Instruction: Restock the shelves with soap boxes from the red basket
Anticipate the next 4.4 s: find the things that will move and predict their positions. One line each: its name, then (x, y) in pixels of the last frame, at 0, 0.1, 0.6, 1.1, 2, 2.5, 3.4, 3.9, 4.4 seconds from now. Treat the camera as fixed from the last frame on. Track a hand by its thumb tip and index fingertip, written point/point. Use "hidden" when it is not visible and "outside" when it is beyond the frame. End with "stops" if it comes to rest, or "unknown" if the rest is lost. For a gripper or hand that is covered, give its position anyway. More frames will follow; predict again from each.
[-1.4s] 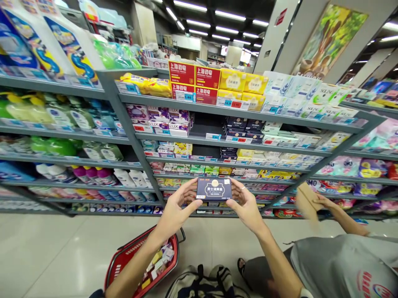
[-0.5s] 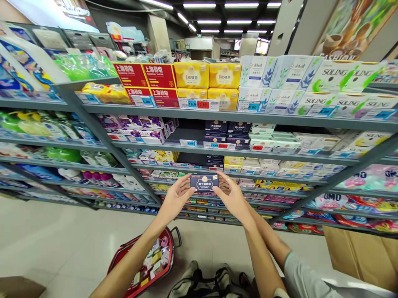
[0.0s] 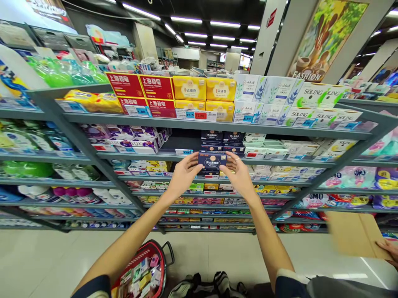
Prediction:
navy blue soap box: (212, 160) (211, 153) (211, 141) stops
left hand: (204, 165)/(200, 153) (203, 157)/(200, 145) (203, 144)/(201, 133) (203, 142)/(203, 135) (196, 150)/(193, 145) (211, 156)/(213, 152) (217, 153)/(218, 152) (202, 143)/(195, 133) (207, 138)/(206, 129)
right hand: (222, 165)/(225, 151) (220, 158)/(224, 144) (218, 143)/(222, 133) (218, 140)/(222, 133) (229, 151)/(230, 142) (229, 154)/(228, 150) (226, 153)/(226, 152) (226, 144)/(227, 135) (216, 140)/(219, 132)

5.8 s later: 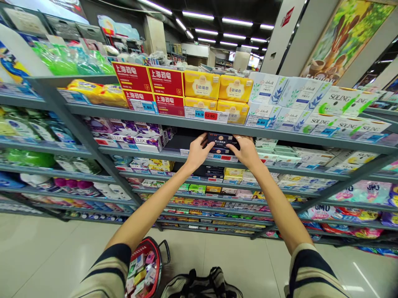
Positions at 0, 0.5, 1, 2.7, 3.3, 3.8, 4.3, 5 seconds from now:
white and green Soling soap box: hidden hidden hidden hidden hidden hidden (135, 272) (178, 273)
left hand: (214, 142)/(211, 132) (213, 143)/(212, 132) (213, 143)/(212, 133) (159, 296)/(156, 293) (140, 292)/(138, 292) unknown

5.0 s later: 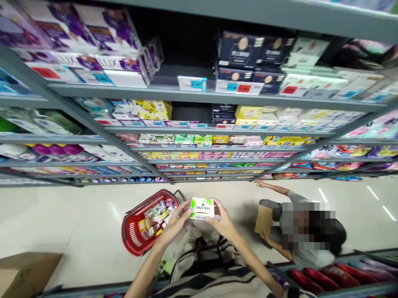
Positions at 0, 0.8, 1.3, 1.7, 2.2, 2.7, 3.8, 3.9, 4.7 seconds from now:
white and green Soling soap box: (202, 209) (253, 203) (246, 196) (239, 212) (258, 182) (253, 176) (298, 162) (316, 153) outside
left hand: (192, 208)/(193, 200) (248, 223)/(232, 187) (238, 219)/(222, 188) (240, 215)/(225, 178) (241, 198)/(227, 176) (237, 191)/(224, 161) (297, 170)/(272, 143) (320, 161)/(292, 133) outside
right hand: (206, 219)/(209, 200) (265, 224)/(262, 183) (251, 222)/(262, 186) (259, 210)/(251, 191) (283, 189)/(276, 179) (286, 188)/(276, 180) (328, 177)/(317, 170) (348, 167)/(335, 158) outside

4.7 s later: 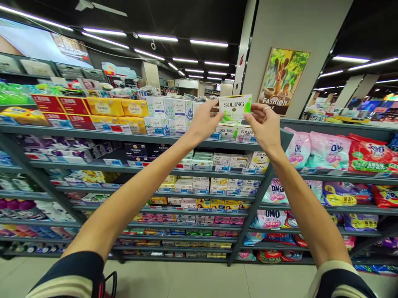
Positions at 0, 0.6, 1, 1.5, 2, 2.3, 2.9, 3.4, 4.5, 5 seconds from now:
white and green Soling soap box: (235, 108) (233, 114) (232, 116) (230, 115) stops
left hand: (223, 115)/(230, 103) (224, 114)/(228, 103) (229, 118)/(226, 106) (220, 115)/(223, 106) (223, 113)/(223, 109) (221, 114)/(223, 108) (213, 115)/(214, 115) (204, 132)/(204, 132) (211, 113)/(215, 106) (211, 113)/(215, 105)
right hand: (243, 115)/(247, 107) (238, 119)/(241, 114) (238, 121)/(241, 114) (237, 121)/(239, 115) (237, 121)/(239, 115) (236, 120)/(238, 115) (241, 119)/(241, 116) (219, 134)/(218, 132) (229, 116)/(230, 106) (229, 115)/(230, 106)

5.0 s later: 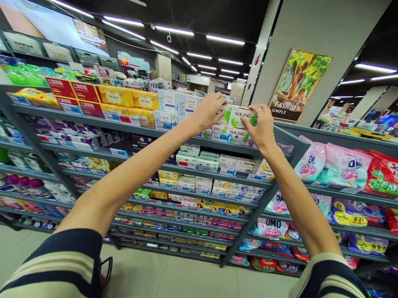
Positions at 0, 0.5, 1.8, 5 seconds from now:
left hand: (224, 114)/(229, 106) (223, 113)/(230, 104) (214, 122)/(221, 102) unknown
right hand: (243, 118)/(246, 108) (242, 118)/(246, 106) (245, 127)/(253, 108) (83, 283)/(86, 278)

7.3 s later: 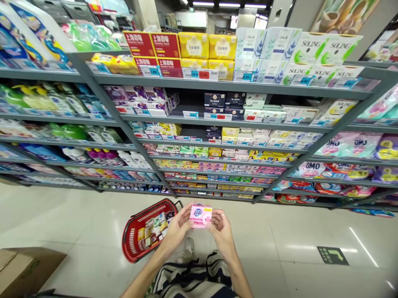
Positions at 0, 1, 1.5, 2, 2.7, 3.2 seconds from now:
pink soap bar pack: (201, 215) (176, 182) (194, 185) (202, 190) (199, 184) (201, 179)
left hand: (195, 219)/(197, 203) (169, 183)/(178, 183) (191, 182)/(194, 184) (199, 190)/(200, 187) (196, 186)/(196, 179) (198, 182)/(199, 175)
right hand: (207, 222)/(211, 213) (182, 182)/(184, 183) (198, 184)/(200, 184) (204, 192)/(206, 186) (200, 187)/(203, 181) (202, 182)/(205, 176)

